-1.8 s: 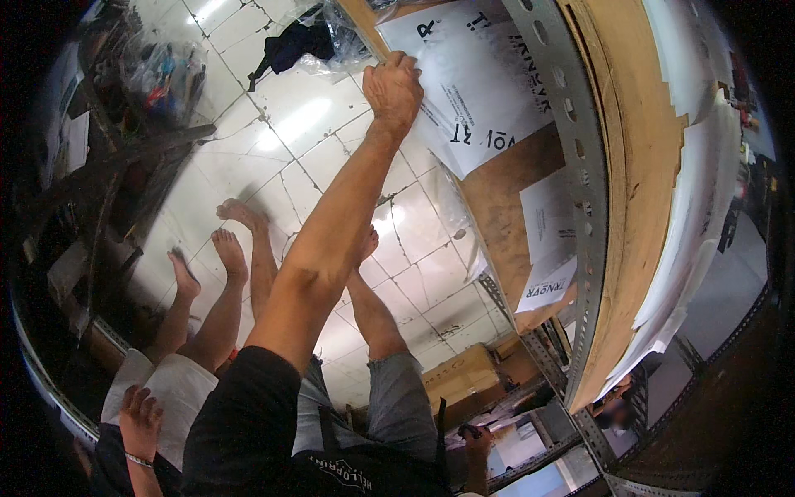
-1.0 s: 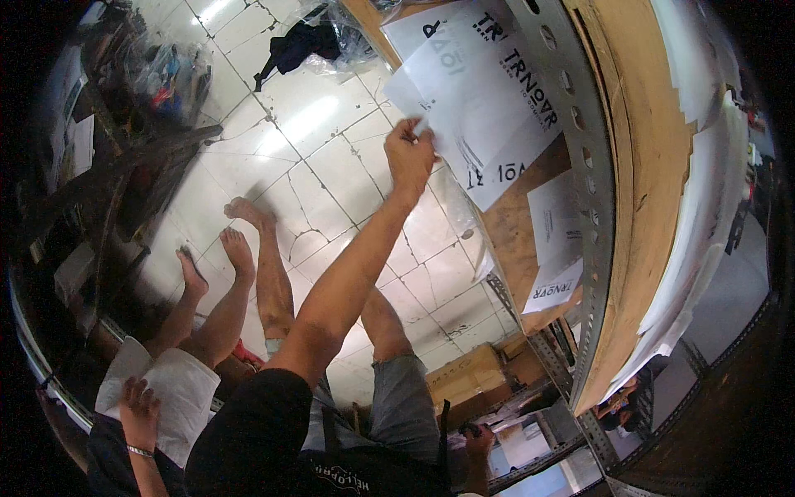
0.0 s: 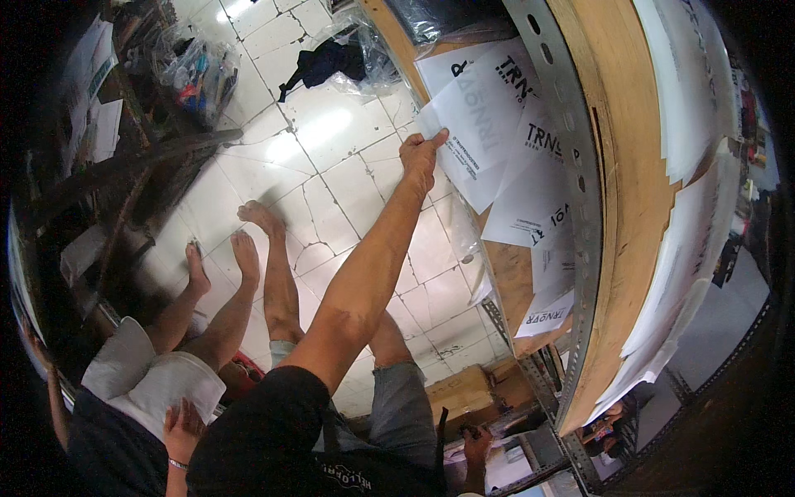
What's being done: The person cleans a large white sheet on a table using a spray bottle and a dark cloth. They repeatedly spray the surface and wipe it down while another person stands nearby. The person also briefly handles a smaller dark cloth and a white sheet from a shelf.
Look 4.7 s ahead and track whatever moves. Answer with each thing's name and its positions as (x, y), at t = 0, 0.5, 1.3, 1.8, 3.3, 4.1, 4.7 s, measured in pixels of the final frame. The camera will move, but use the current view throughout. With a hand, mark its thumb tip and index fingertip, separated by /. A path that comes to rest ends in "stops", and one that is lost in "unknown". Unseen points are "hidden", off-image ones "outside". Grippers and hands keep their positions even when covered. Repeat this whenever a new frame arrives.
translucent white sheet with black TRNOVR print: (476, 124) (439, 84) hidden hidden (31, 233) stops
small dark wiping cloth: (470, 431) (475, 416) (476, 308) (417, 144) hidden hidden hidden
left hand: (441, 130)/(433, 140) (392, 92)/(376, 72) unknown
right hand: (464, 431)/(469, 428) (468, 417)/(475, 412) (467, 311)/(468, 303) (401, 145)/(418, 134) unknown

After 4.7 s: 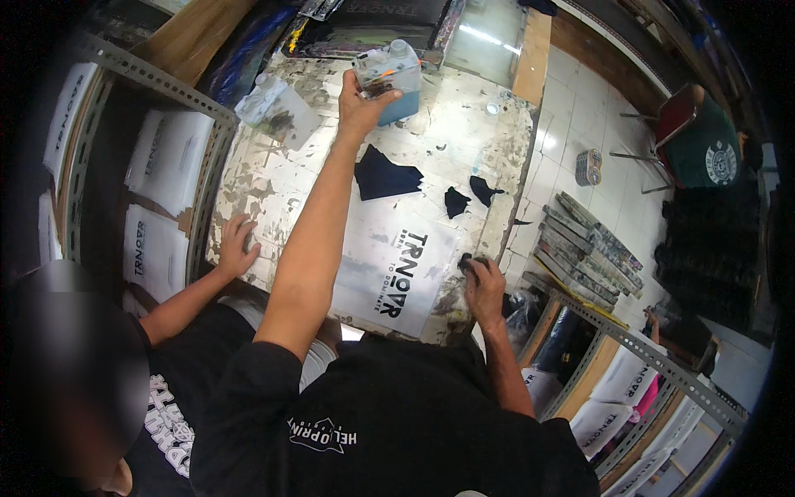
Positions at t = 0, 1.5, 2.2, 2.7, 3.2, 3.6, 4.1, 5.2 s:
plastic bottle of blue liquid: (390, 84) (412, 121) (379, 115) (374, 118) (398, 96) (382, 95) stops
small dark wiping cloth: (470, 263) (486, 124) (463, 145) (458, 142) (450, 81) (469, 183) (397, 275) (399, 261)
left hand: (402, 94)/(373, 74) (411, 144)/(404, 97) (402, 134)/(415, 106) (397, 132)/(410, 105) (405, 113)/(382, 86) (385, 119)/(322, 96) (415, 319)/(359, 295) (426, 322)/(358, 291)
right hand: (470, 272)/(471, 260) (488, 141)/(492, 115) (462, 145)/(460, 134) (456, 142)/(453, 134) (453, 83)/(449, 78) (472, 189)/(470, 181) (407, 279)/(396, 266) (405, 268)/(397, 260)

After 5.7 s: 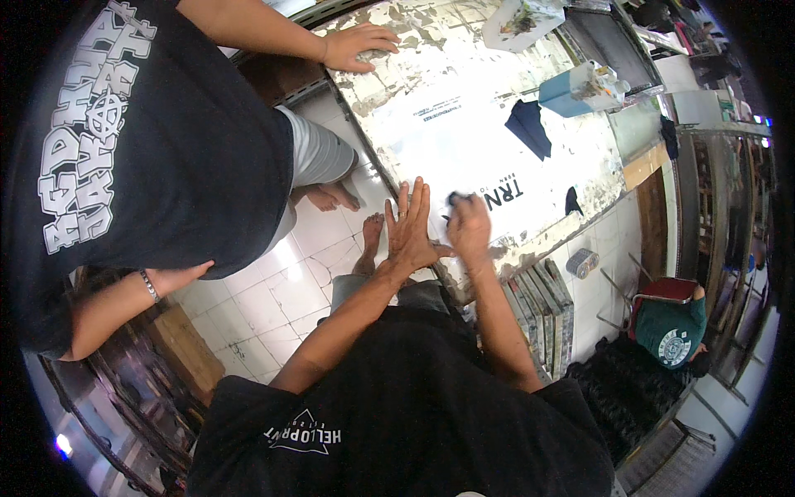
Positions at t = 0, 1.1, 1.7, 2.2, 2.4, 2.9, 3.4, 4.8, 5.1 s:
small dark wiping cloth: (457, 201) (507, 177) (510, 176) (491, 179) (520, 167) (499, 179) (510, 183) (510, 173) (495, 173)
right hand: (457, 209)/(458, 197) (507, 185)/(508, 173) (504, 189)/(504, 178) (497, 186)/(497, 175) (513, 176)/(514, 166) (500, 186)/(501, 174) (512, 192)/(515, 182) (510, 182)/(517, 172) (502, 181)/(505, 168)

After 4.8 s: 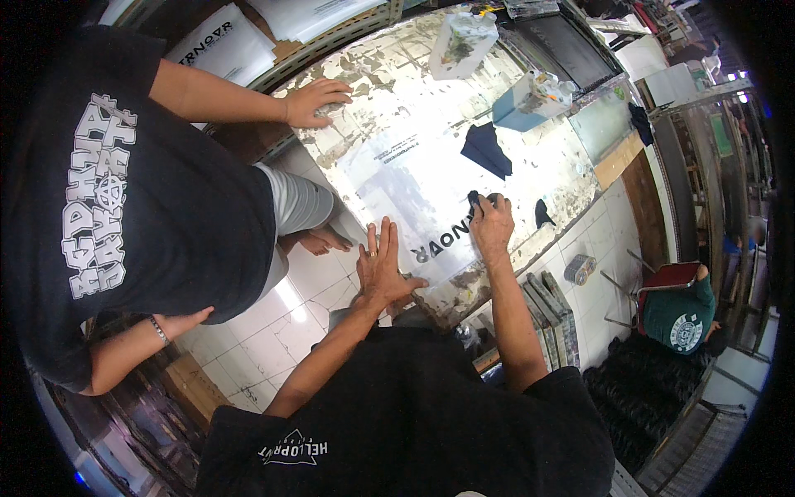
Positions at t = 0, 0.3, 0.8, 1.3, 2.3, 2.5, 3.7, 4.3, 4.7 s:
plastic bottle of blue liquid: (532, 102) (532, 102) (532, 102) (532, 102) (532, 102) (532, 102) (529, 108) (541, 119) (536, 111)
small dark wiping cloth: (476, 199) (461, 201) (497, 185) (478, 190) (499, 200) (517, 207) (567, 152) (581, 155) (573, 100)
right hand: (476, 207)/(482, 196) (469, 207)/(470, 194) (491, 192)/(492, 183) (478, 197)/(479, 185) (498, 208)/(499, 198) (519, 209)/(523, 200) (565, 155)/(566, 147) (577, 158)/(580, 153) (576, 120)/(580, 100)

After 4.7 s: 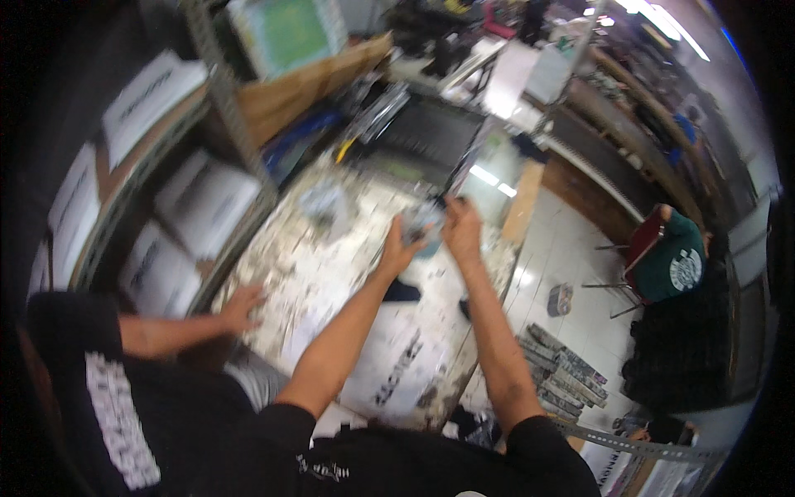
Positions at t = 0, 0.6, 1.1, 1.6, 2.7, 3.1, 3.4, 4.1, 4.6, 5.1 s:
small dark wiping cloth: (445, 201) (401, 365) (406, 359) (401, 374) (384, 385) (396, 376) (396, 386) (393, 390) (409, 359) (404, 379)
left hand: (429, 246)/(409, 215) (388, 417)/(348, 385) (397, 416)/(354, 382) stops
right hand: (455, 218)/(450, 197) (414, 372)/(408, 360) (409, 378)/(402, 368) (400, 381)/(396, 373) (388, 387)/(384, 381) (397, 383)/(393, 377) (399, 391)/(394, 386) (399, 391)/(393, 388) (409, 367)/(408, 362) (404, 378)/(404, 370)

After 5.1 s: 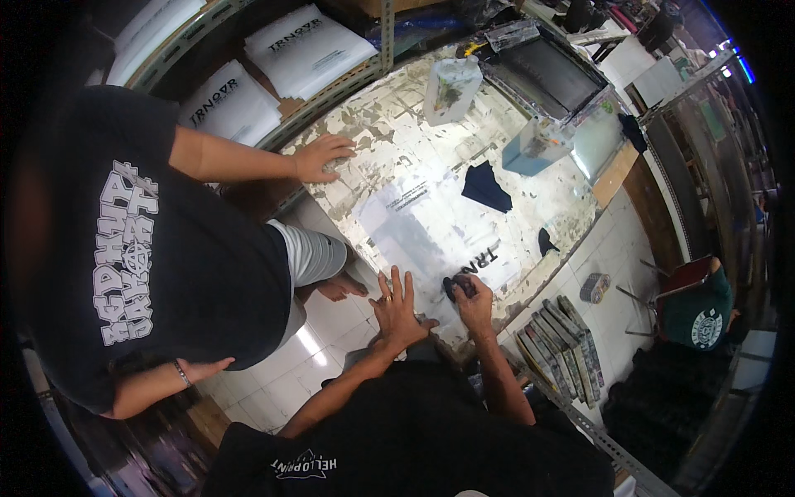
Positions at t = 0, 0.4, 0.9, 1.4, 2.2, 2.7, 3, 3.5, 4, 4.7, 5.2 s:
plastic bottle of blue liquid: (537, 147) (537, 147) (537, 147) (537, 147) (537, 147) (537, 147) (537, 147) (537, 147) (537, 147) (526, 146) (515, 149)
small dark wiping cloth: (457, 286) (462, 284) (469, 271) (503, 259) (480, 261) (487, 251) (483, 252) (475, 257) (523, 225) (578, 171) (544, 199)
right hand: (458, 284)/(460, 276) (458, 290)/(462, 278) (471, 274)/(473, 264) (490, 265)/(496, 251) (478, 270)/(481, 257) (486, 261)/(487, 252) (484, 262)/(484, 256) (482, 260)/(487, 246) (522, 232)/(527, 220) (573, 175)/(577, 165) (544, 194)/(540, 191)

